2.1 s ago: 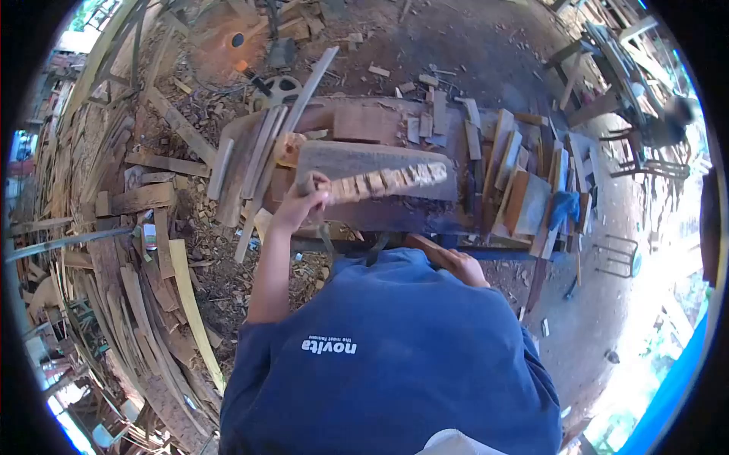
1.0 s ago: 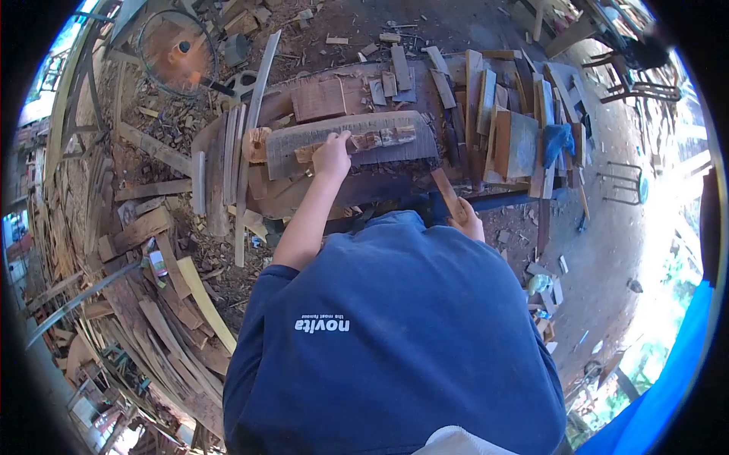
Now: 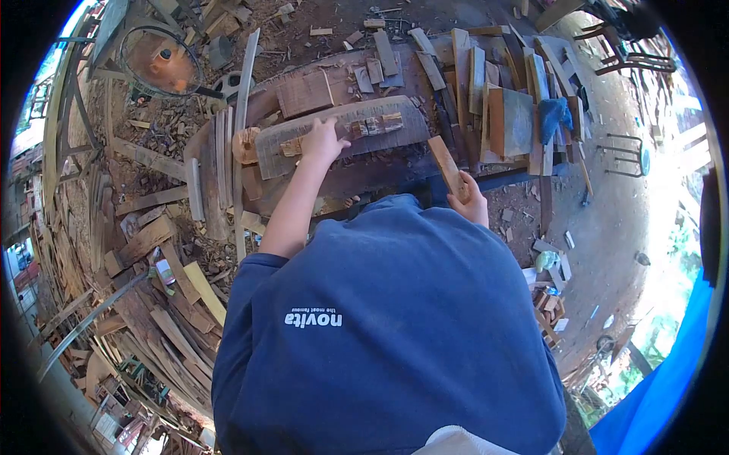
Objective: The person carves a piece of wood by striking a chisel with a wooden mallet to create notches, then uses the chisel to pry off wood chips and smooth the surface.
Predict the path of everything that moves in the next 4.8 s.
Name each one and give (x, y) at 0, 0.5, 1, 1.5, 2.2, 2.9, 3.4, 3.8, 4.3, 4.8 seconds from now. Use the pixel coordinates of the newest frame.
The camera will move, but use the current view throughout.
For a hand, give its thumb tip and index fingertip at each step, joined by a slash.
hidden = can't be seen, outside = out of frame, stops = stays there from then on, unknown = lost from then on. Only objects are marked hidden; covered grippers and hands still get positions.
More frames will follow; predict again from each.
notched wooden strip: (344, 133) (341, 137) (344, 127) (333, 114) (308, 120) (315, 147) (311, 152) stops
wooden block mallet: (448, 168) (443, 170) (440, 166) (389, 120) (358, 106) (360, 108) (413, 119) (424, 149) stops
wide chisel with brown wooden handle: (341, 136) (336, 145) (320, 175) (331, 160) (328, 143) (273, 200) (240, 173) (253, 171) (256, 160) (274, 133)
left hand: (347, 143)/(333, 123) (338, 152)/(331, 134) (344, 147)/(332, 142) (341, 117)/(341, 123) (339, 124)/(340, 129) (259, 176)/(263, 187) (240, 148)/(248, 159) (265, 147)/(266, 161) (274, 143)/(272, 153) (292, 122)/(286, 133)
right hand: (450, 196)/(463, 171) (446, 198)/(457, 174) (445, 194)/(455, 172) (380, 165)/(388, 148) (371, 142)/(369, 126) (380, 145)/(373, 129) (422, 131)/(432, 111) (435, 160)/(440, 145) (430, 163)/(433, 148) (429, 164)/(433, 148)

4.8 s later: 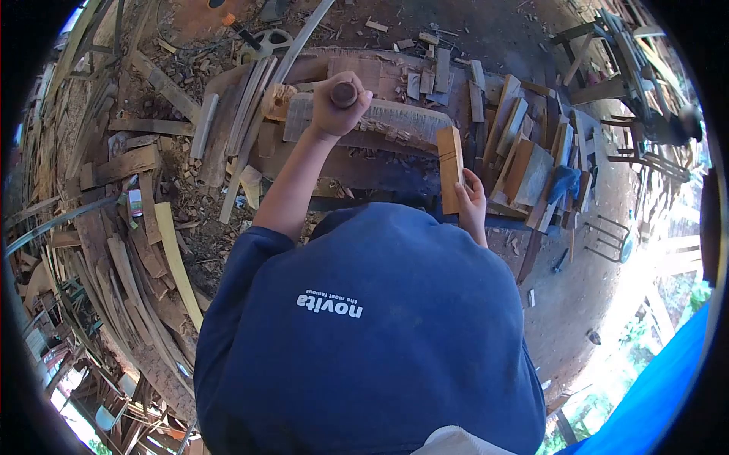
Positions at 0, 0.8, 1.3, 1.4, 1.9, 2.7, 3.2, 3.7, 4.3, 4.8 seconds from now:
notched wooden strip: (385, 131) (385, 131) (385, 131) (385, 131) (385, 131) (385, 131) (385, 131) (402, 117) (395, 119) (392, 134)
wooden block mallet: (451, 169) (450, 166) (434, 151) (432, 152) (431, 151) (477, 21) outside (462, 158) (438, 156) (437, 162)
wide chisel with brown wooden handle: (344, 96) (338, 89) (326, 89) (325, 91) (339, 94) (339, 85) (345, 93) (366, 84) (359, 105) (348, 123)
left hand: (367, 94)/(357, 100) (363, 90)/(353, 97) (353, 88)/(344, 97) (352, 89)/(343, 97) (363, 93)/(353, 100) (363, 90)/(355, 95) (360, 97)/(354, 102) (369, 89)/(369, 79) (362, 116)/(362, 100) (357, 126)/(355, 115)
right hand: (457, 184)/(463, 171) (454, 183)/(468, 166) (433, 173)/(447, 150) (434, 175)/(447, 152) (432, 175)/(446, 152) (450, 66)/outside (403, 47)/(424, 18) (458, 179)/(468, 176) (438, 184)/(451, 173) (438, 190)/(451, 179)

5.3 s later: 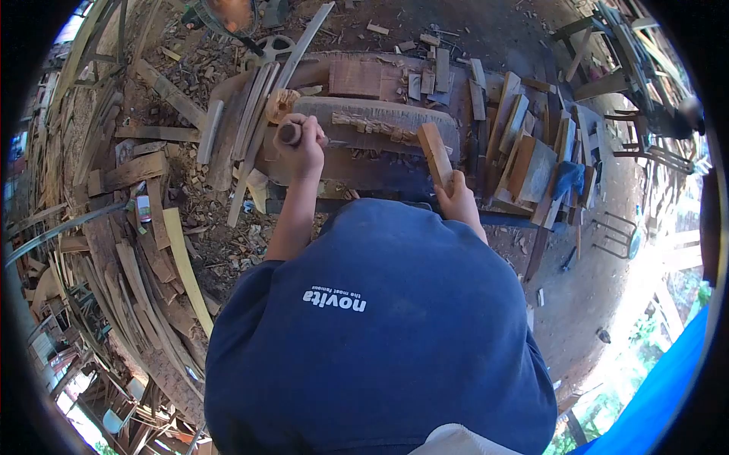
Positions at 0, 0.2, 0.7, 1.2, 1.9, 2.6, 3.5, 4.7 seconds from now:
wooden block mallet: (436, 158) (435, 157) (433, 156) (424, 108) (445, 96) (445, 140) (322, 140) (427, 148)
wide chisel with brown wooden handle: (292, 134) (303, 131) (334, 123) (346, 122) (316, 115) (329, 127) hidden (348, 105)
left hand: (315, 115)/(311, 125) (324, 114)/(319, 124) (355, 115)/(348, 121) (365, 115)/(356, 119) (339, 108)/(333, 114) (349, 120)/(343, 124) (351, 140)/(347, 136) (368, 105)/(359, 109)
right hand: (439, 187)/(452, 175) (437, 186)/(451, 174) (436, 187)/(449, 175) (432, 159)/(448, 134) (449, 147)/(469, 121) (447, 180)/(462, 163) (374, 187)/(370, 148) (425, 167)/(434, 162)

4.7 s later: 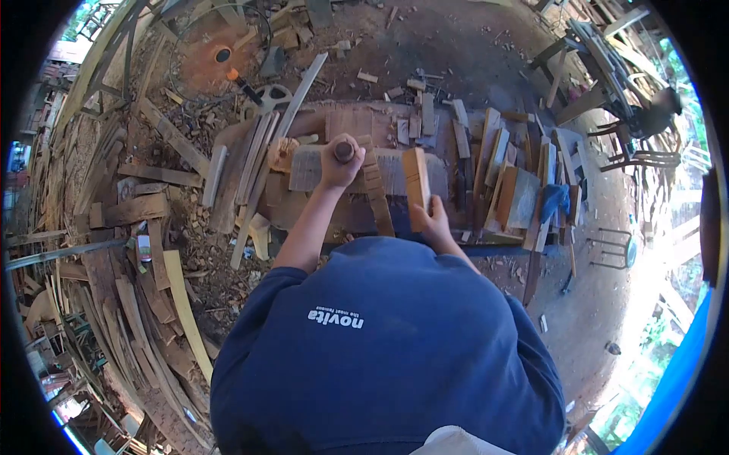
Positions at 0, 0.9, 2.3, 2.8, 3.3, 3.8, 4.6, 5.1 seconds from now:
notched wooden strip: (377, 196) (377, 196) (383, 184) (389, 170) (387, 163) (382, 162) (389, 168) (389, 168)
wooden block mallet: (417, 188) (380, 201) (429, 189) (462, 176) (463, 156) (446, 150) (474, 190) (458, 194)
wide chisel with brown wooden handle: (344, 151) (339, 152) (342, 197) (330, 163) (328, 165) (327, 163) (281, 184) (315, 179)
left hand: (362, 150)/(354, 154) (356, 149)/(349, 155) (337, 155)/(342, 143) (347, 160)/(339, 157) (345, 161)/(336, 162) (341, 162)/(333, 161) (215, 171)/(224, 185) (264, 159)/(271, 172)
right hand: (416, 205)/(424, 200) (391, 213)/(380, 213) (442, 196)/(424, 204) (474, 180)/(450, 178) (467, 166)/(454, 158) (450, 159)/(439, 155) (474, 199)/(466, 194) (459, 202)/(458, 202)

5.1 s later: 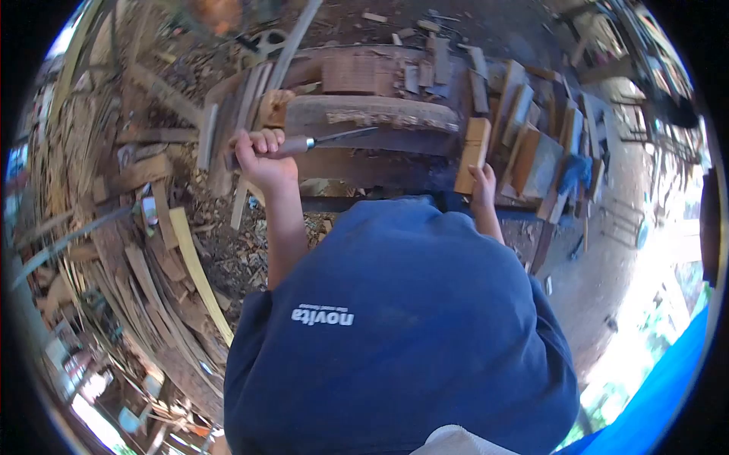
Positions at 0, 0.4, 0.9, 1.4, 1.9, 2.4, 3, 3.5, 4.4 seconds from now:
wooden block mallet: (473, 156) (488, 202) (491, 249) (491, 237) (491, 237) (490, 224) stops
wide chisel with brown wooden handle: (305, 143) (402, 119) (467, 78) (480, 107) stops
narrow chisel with dark handle: hidden hidden hidden (496, 171) (483, 165) (458, 174) (345, 149) (332, 123) (324, 120)
left hand: (239, 133)/(249, 147) (399, 95)/(387, 85) (491, 98)/(483, 73) (478, 161)/(486, 162) (470, 179)/(470, 178) (427, 105)/(424, 115) (283, 126)/(284, 132) (355, 114)/(343, 112) (338, 97)/(334, 106)
right hand: (473, 166)/(472, 164) (478, 219)/(484, 222) (481, 253)/(483, 255) (484, 239)/(486, 241) (485, 240)/(486, 242) (482, 231)/(485, 232) (478, 227)/(481, 224) (481, 226)/(480, 228) (479, 229)/(477, 232)

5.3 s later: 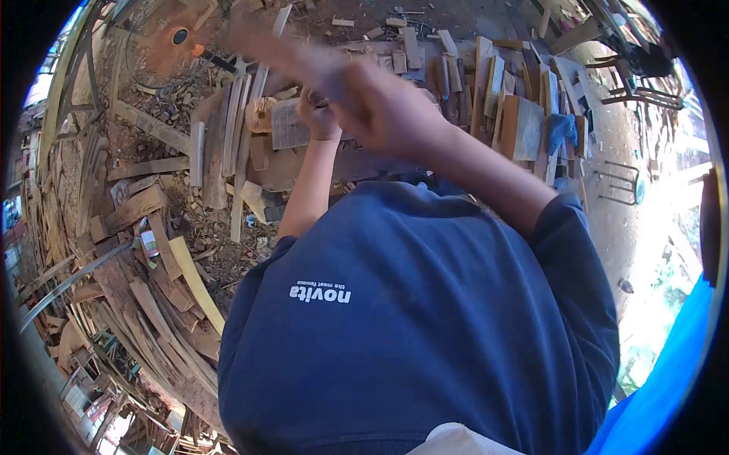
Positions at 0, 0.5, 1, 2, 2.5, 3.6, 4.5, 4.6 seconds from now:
wooden block mallet: (296, 59) (362, 23) (449, 72) (332, 21) (309, 54) outside outside (316, 11)
narrow chisel with dark handle: (318, 98) (291, 97) (289, 104) (310, 95) hidden hidden (322, 76) (320, 78)
left hand: (324, 82)/(323, 84) (304, 79)/(304, 87) (301, 81)/(299, 91) (326, 74)/(323, 83) (323, 69)/(321, 72) (344, 68)/(329, 68) (340, 65)/(326, 61) (341, 68)/(326, 62)
right hand: (347, 102)/(361, 55) (389, 67)/(410, 43) (455, 95)/(467, 92) (376, 72)/(392, 35) (344, 78)/(359, 45) (304, 33)/outside (289, 28)/outside (310, 61)/(333, 29)

